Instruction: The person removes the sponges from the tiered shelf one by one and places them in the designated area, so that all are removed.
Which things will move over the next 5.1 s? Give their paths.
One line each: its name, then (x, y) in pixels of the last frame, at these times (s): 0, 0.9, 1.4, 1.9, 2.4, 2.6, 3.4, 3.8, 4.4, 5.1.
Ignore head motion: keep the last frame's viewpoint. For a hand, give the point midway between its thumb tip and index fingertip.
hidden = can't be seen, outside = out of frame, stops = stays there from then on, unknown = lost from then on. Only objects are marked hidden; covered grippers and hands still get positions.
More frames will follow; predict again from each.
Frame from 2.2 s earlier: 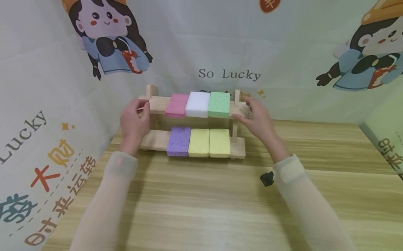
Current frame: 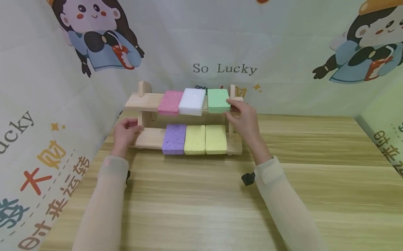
green sponge: (219, 100) (225, 101) (232, 98) (242, 97) (252, 100) (254, 102) (260, 109) (261, 113) (260, 123) (259, 127)
right hand: (219, 108) (228, 107) (236, 104) (245, 104) (254, 107) (256, 108) (261, 114) (261, 118) (260, 125) (259, 131)

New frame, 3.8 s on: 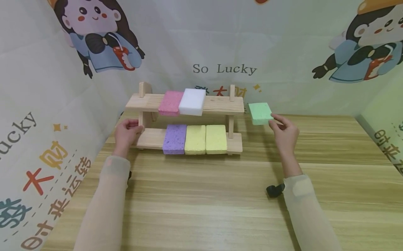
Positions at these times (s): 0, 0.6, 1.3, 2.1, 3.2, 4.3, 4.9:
green sponge: (261, 113) (260, 122) (258, 126) (257, 127) (254, 128) stops
right hand: (261, 117) (260, 125) (259, 131) (258, 133) (261, 123) (246, 109) (230, 106)

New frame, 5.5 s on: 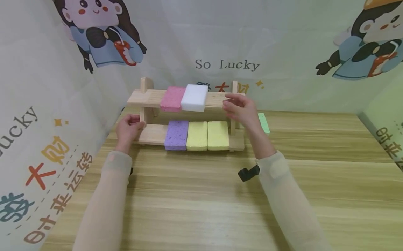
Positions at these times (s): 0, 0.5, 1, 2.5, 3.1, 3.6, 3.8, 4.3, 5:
white sponge: (195, 97) (195, 97) (195, 97) (195, 94) (198, 92) (205, 90) (207, 90) (216, 89) (232, 92)
right hand: (218, 101) (211, 102) (204, 102) (200, 100) (203, 98) (209, 97) (211, 96) (219, 96) (234, 99)

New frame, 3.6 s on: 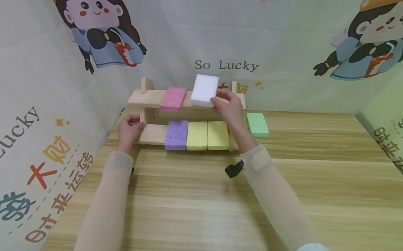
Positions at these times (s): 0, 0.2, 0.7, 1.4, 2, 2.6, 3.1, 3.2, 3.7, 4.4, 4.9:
white sponge: (205, 91) (207, 90) (216, 89) (231, 92) (246, 95) (259, 95) (268, 97) (270, 98) (278, 104) (279, 114) (281, 121)
right hand: (208, 97) (211, 97) (218, 96) (233, 99) (246, 104) (258, 106) (267, 107) (269, 107) (276, 112) (279, 120) (281, 125)

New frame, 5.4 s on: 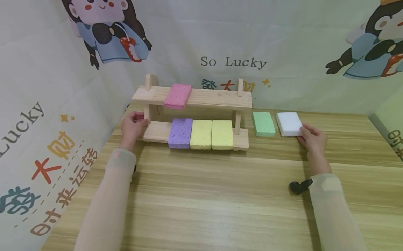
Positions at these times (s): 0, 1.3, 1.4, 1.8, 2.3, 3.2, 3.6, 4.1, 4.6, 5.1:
right hand: (289, 126) (295, 125) (296, 125) (293, 121) (286, 119) (269, 115) (259, 110) (242, 105) (222, 104) (199, 102)

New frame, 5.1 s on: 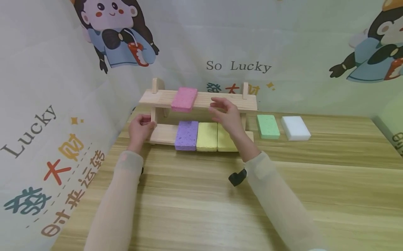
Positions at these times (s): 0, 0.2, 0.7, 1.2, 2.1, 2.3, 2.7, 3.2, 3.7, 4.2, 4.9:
pink sponge: (184, 99) (184, 99) (184, 99) (184, 99) (195, 96) (200, 94) (211, 92) (228, 90) (245, 90) (260, 90) (282, 92)
right hand: (205, 105) (200, 103) (192, 101) (189, 100) (200, 99) (205, 98) (215, 97) (231, 96) (247, 95) (261, 95) (281, 97)

